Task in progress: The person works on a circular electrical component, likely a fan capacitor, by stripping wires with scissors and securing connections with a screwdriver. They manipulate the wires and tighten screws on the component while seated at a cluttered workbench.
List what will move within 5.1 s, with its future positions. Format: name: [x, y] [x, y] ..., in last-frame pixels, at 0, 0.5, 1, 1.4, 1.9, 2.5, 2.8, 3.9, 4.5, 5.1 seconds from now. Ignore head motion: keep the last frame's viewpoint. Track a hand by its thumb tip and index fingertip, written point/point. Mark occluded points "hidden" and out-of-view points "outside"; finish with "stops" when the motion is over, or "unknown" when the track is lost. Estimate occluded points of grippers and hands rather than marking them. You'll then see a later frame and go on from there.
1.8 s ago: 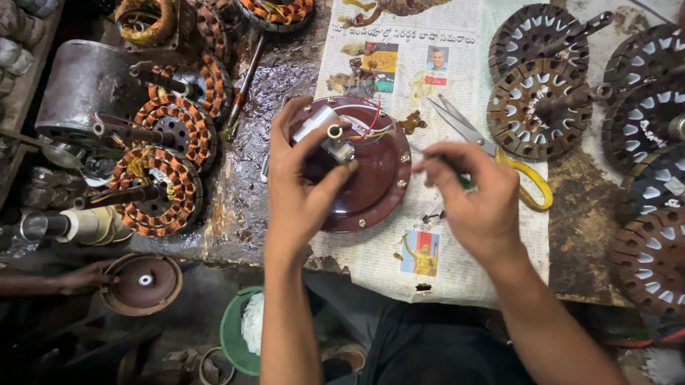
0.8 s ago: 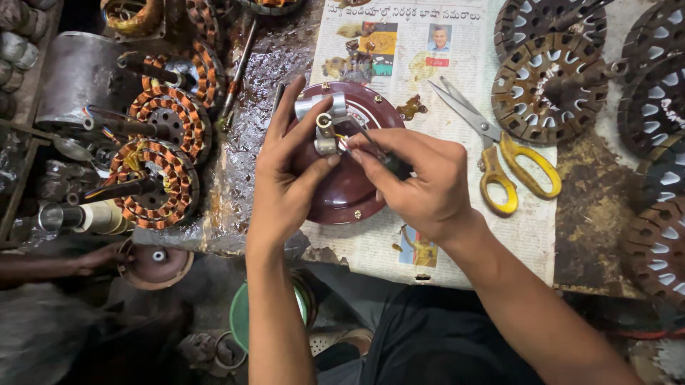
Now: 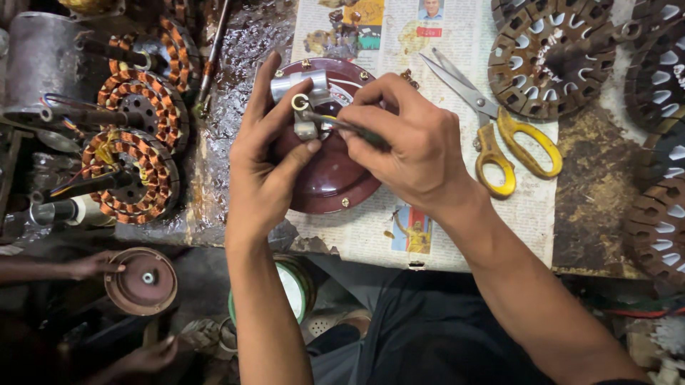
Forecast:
green-handled screwdriver: [358, 129] [350, 120] [350, 120] [353, 128] [343, 131] [345, 134] [346, 136] [416, 106] [358, 138] [359, 137]
maroon fan motor with capacitor and wires: [323, 136] [324, 132] [325, 130] [335, 127] [334, 120] [334, 123] [336, 122] [332, 125] stops
left hand: [317, 147]/[307, 91] [318, 145]/[307, 92] [316, 145]/[309, 93] [317, 140]/[307, 95] [316, 133]/[299, 94] [317, 134]/[304, 94] [319, 136]/[306, 94] [322, 128]/[297, 92] [330, 133]/[297, 98] [333, 131]/[300, 102]
right hand: [346, 136]/[341, 113] [338, 123]/[337, 105] [339, 124]/[342, 109] [341, 128]/[348, 114] [341, 135]/[348, 118] [335, 131]/[345, 119] [336, 130]/[345, 120] [383, 112]/[405, 79] [371, 159]/[367, 134] [369, 155]/[368, 133]

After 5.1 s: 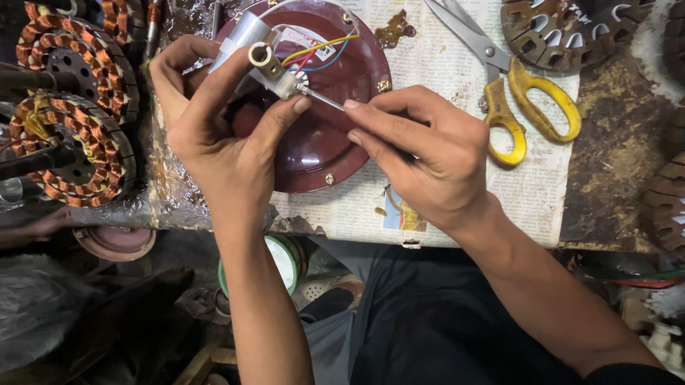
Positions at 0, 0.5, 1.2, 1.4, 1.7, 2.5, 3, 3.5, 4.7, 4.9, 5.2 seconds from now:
green-handled screwdriver: [342, 108] [342, 106] [366, 120] [352, 103] [372, 109] [366, 109] [365, 96] [344, 89] [351, 117] [408, 81] [427, 57]
maroon fan motor with capacitor and wires: [302, 96] [302, 96] [296, 94] [293, 98] [294, 96] [291, 98] [288, 96] [286, 103] [269, 106] [266, 109] [267, 112]
left hand: [309, 99]/[261, 59] [312, 98]/[259, 55] [306, 94]/[250, 52] [308, 94]/[248, 55] [308, 93]/[251, 57] [305, 94]/[248, 55] [295, 88]/[236, 46] [292, 94]/[238, 53] [281, 105]/[224, 39] [275, 106]/[222, 40] [269, 108]/[223, 43]
right hand: [356, 130]/[354, 102] [356, 123]/[352, 97] [352, 128]/[377, 104] [359, 106]/[375, 100] [363, 118]/[390, 93] [358, 126]/[375, 99] [354, 114]/[362, 92] [356, 99]/[352, 86] [360, 124]/[348, 111] [375, 111]/[375, 82] [372, 96]/[371, 46]

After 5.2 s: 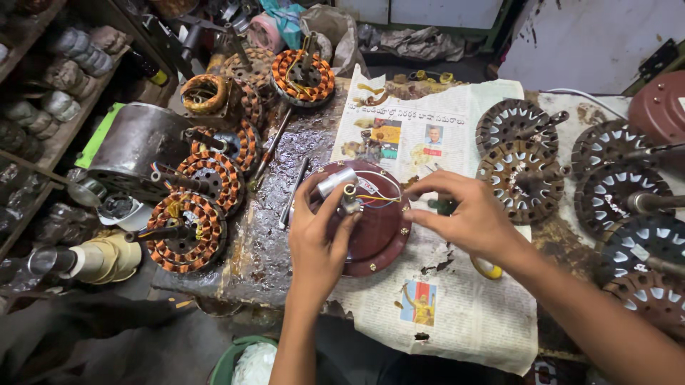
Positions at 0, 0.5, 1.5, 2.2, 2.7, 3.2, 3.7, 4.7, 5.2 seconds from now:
green-handled screwdriver: [441, 203] [430, 201] [430, 207] [412, 207] [406, 218] [397, 221] [401, 223] stops
maroon fan motor with capacitor and wires: [355, 218] [355, 221] [346, 214] [353, 219] [348, 218] [354, 219] [359, 214] [369, 210] [374, 209]
left hand: [354, 217]/[345, 183] [354, 215]/[346, 182] [386, 232]/[387, 204] [385, 224]/[371, 211] [380, 226]/[370, 219] [377, 229]/[371, 219] [366, 228]/[363, 215] [356, 193]/[354, 178] [356, 194]/[354, 178]
right hand: [411, 219]/[411, 195] [405, 199]/[404, 186] [403, 212]/[397, 193] [397, 213]/[382, 195] [393, 224]/[372, 209] [390, 215]/[376, 205] [392, 211]/[386, 203] [383, 211]/[385, 201] [380, 210]/[384, 201]

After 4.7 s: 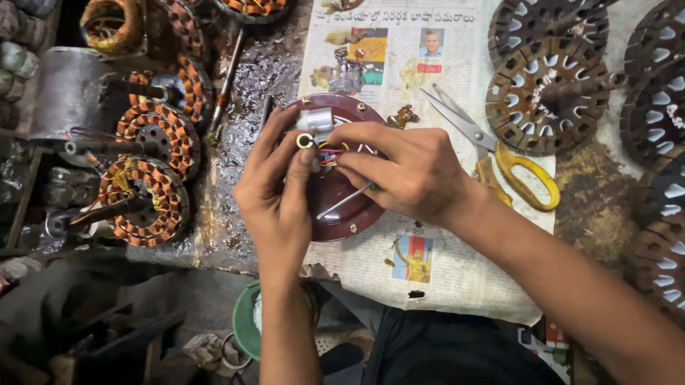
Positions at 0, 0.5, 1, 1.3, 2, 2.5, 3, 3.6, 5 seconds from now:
green-handled screwdriver: [366, 187] [365, 187] [359, 192] [357, 191] [356, 188] [418, 183] [364, 183] stops
right hand: [346, 167]/[345, 156] [343, 166]/[345, 155] [340, 168]/[341, 153] [339, 169]/[337, 153] [350, 163]/[340, 152] [400, 192]/[400, 177] [375, 201]/[367, 175] stops

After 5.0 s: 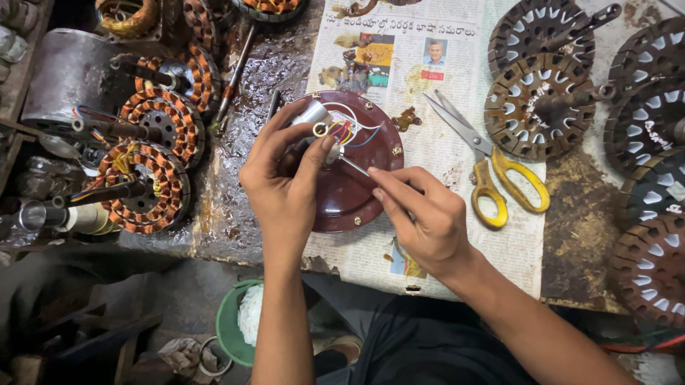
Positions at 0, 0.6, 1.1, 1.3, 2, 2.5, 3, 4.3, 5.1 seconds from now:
green-handled screwdriver: [370, 176] [386, 180] [383, 179] [374, 171] [387, 176] [418, 137] [365, 175] outside outside
maroon fan motor with capacitor and wires: [338, 160] [339, 161] [336, 159] [338, 158] [342, 158] [387, 132] [333, 157] [334, 124] [334, 124]
unwound slotted stator with shaft: [542, 35] [542, 35] [542, 35] [542, 35] [542, 35] [542, 35] [542, 35] outside outside
left hand: [327, 140]/[315, 124] [321, 139]/[311, 121] [316, 139]/[306, 118] [316, 140]/[306, 118] [325, 143]/[312, 120] [366, 129]/[360, 118] [308, 146]/[302, 126] [268, 243]/[252, 226] outside
right hand: [379, 192]/[375, 170] [377, 185]/[393, 173] [376, 187]/[391, 172] [377, 174]/[384, 165] [386, 185]/[393, 170] [380, 159]/[396, 142] [388, 185]/[382, 190] outside outside

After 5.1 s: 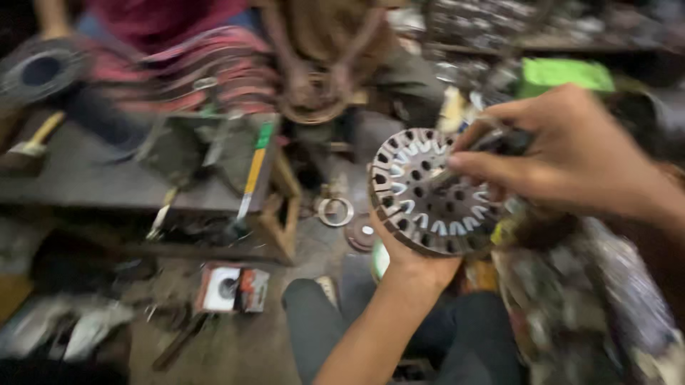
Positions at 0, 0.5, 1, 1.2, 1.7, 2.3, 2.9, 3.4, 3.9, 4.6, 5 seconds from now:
green-handled screwdriver: [505, 139] [515, 168] [551, 316] [568, 335] outside outside outside outside outside outside outside
maroon fan motor with capacitor and wires: [680, 332] [680, 332] [680, 332] [680, 332] [680, 332] [663, 328] [644, 321] [642, 320] [643, 319] [650, 316] [650, 313]
unwound slotted stator with shaft: [437, 190] [187, 101] hidden hidden hidden hidden hidden hidden hidden hidden hidden
left hand: [366, 171]/[431, 145] [130, 119]/[169, 62] [25, 74]/[86, 37] [248, 48]/[272, 44] [680, 263]/outside outside outside outside outside stops
right hand: [457, 167]/[455, 150] [480, 175]/[471, 175] [527, 309]/[521, 300] [526, 312]/[517, 297] outside outside outside outside outside outside outside

